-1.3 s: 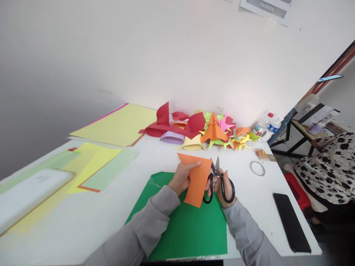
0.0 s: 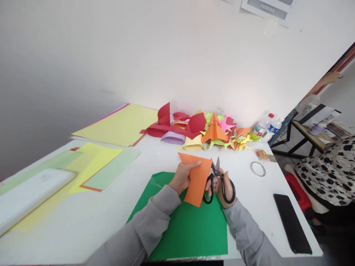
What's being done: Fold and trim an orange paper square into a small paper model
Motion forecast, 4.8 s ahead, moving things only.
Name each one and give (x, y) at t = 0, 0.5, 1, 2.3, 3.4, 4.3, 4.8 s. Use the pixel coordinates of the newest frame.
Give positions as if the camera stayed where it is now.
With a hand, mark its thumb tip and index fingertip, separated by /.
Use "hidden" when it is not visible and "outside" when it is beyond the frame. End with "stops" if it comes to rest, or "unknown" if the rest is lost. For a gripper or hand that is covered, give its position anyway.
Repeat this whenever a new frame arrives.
black-handled scissors: (217, 178) (231, 172) hidden (250, 170) (251, 174) stops
orange paper square: (192, 163) (188, 159) (190, 159) (193, 159) (214, 172) (215, 168) (215, 168)
orange paper strip: (199, 183) (196, 178) (202, 173) (205, 173) (204, 175) hidden hidden
left hand: (202, 162)/(201, 161) (198, 158)/(194, 157) (198, 158)/(196, 156) (201, 161)/(201, 157) (204, 163)/(201, 164) unknown
right hand: (226, 170)/(210, 169) (239, 164)/(226, 161) unknown

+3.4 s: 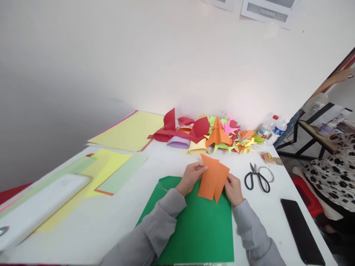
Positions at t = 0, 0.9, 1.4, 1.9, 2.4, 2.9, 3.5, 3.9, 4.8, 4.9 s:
orange paper square: (219, 176) (220, 172) (220, 171) (220, 171) (210, 178) (211, 179) (211, 181) (208, 178) (213, 171) (213, 171)
orange paper strip: (209, 180) hidden hidden hidden (119, 175) stops
right hand: (222, 176)/(218, 179) (228, 170)/(226, 178) (228, 171)/(226, 179) (229, 172)/(226, 178) (218, 183)/(213, 178) (223, 173)/(219, 177) (218, 179)/(218, 177) (219, 178)/(220, 181) (224, 177)/(221, 175) (225, 177)/(222, 175)

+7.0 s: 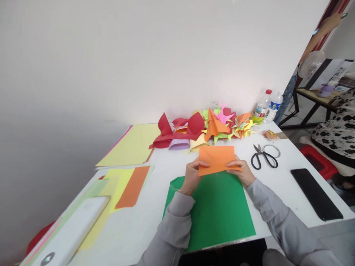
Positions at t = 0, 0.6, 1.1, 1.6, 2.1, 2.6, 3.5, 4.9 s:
left hand: (213, 169)/(209, 167) (215, 169)/(212, 168) (212, 163)/(201, 149) (212, 162)/(209, 160) (212, 162)/(211, 163) (212, 162)/(212, 163) (212, 162)/(212, 162) (210, 161)/(203, 170)
right hand: (226, 172)/(226, 167) (226, 169)/(226, 165) (227, 165)/(229, 162) (228, 162)/(227, 161) (232, 158)/(230, 158) stops

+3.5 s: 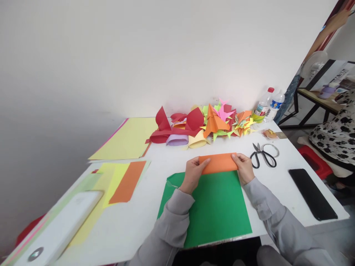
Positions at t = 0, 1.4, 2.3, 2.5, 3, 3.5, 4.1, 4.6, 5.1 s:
left hand: (211, 160)/(211, 159) (209, 158)/(202, 167) (215, 169)/(213, 161) (213, 173)/(216, 163) stops
right hand: (232, 155)/(231, 158) (232, 155)/(230, 158) (226, 155)/(226, 159) (225, 156)/(226, 156) (225, 164)/(225, 155) (225, 163)/(223, 159) stops

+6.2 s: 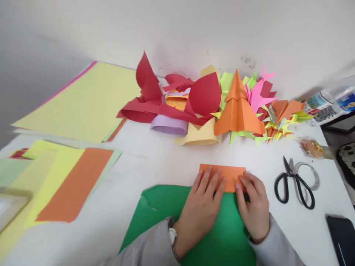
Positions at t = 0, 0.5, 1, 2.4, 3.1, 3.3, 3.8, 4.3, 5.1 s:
left hand: (217, 195)/(225, 180) (215, 195)/(225, 180) (215, 195)/(225, 180) (216, 195)/(225, 180) (216, 196)/(225, 180) (216, 195)/(224, 180) (218, 194)/(224, 180) (231, 213)/(230, 181) (233, 223)/(231, 180)
right hand: (239, 187)/(239, 176) (239, 187)/(239, 175) (239, 186)/(238, 175) (239, 186)/(238, 175) (239, 186)/(238, 175) (238, 186)/(238, 175) (238, 186)/(238, 174) (237, 186)/(237, 175) (221, 198)/(228, 174)

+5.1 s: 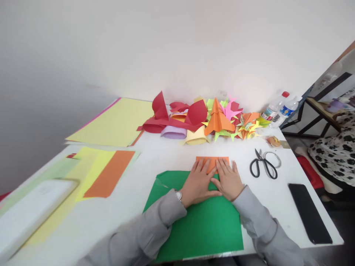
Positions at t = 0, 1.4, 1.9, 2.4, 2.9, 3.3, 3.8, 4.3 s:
orange paper square: (212, 165) (213, 166) (213, 166) (213, 165) (216, 164) (209, 163) (199, 157) (218, 157)
left hand: (221, 194)/(218, 166) (201, 190)/(210, 173) (195, 178)/(201, 177) (203, 174)/(203, 170) (214, 170)/(214, 171) (210, 170)/(214, 170) (198, 165)/(205, 162) (200, 165)/(208, 162)
right hand: (211, 177)/(215, 161) (210, 189)/(214, 166) (214, 186)/(224, 164) (216, 175)/(222, 162) (219, 170)/(214, 165) (220, 169)/(214, 166) (234, 160)/(230, 157) (225, 164)/(226, 171)

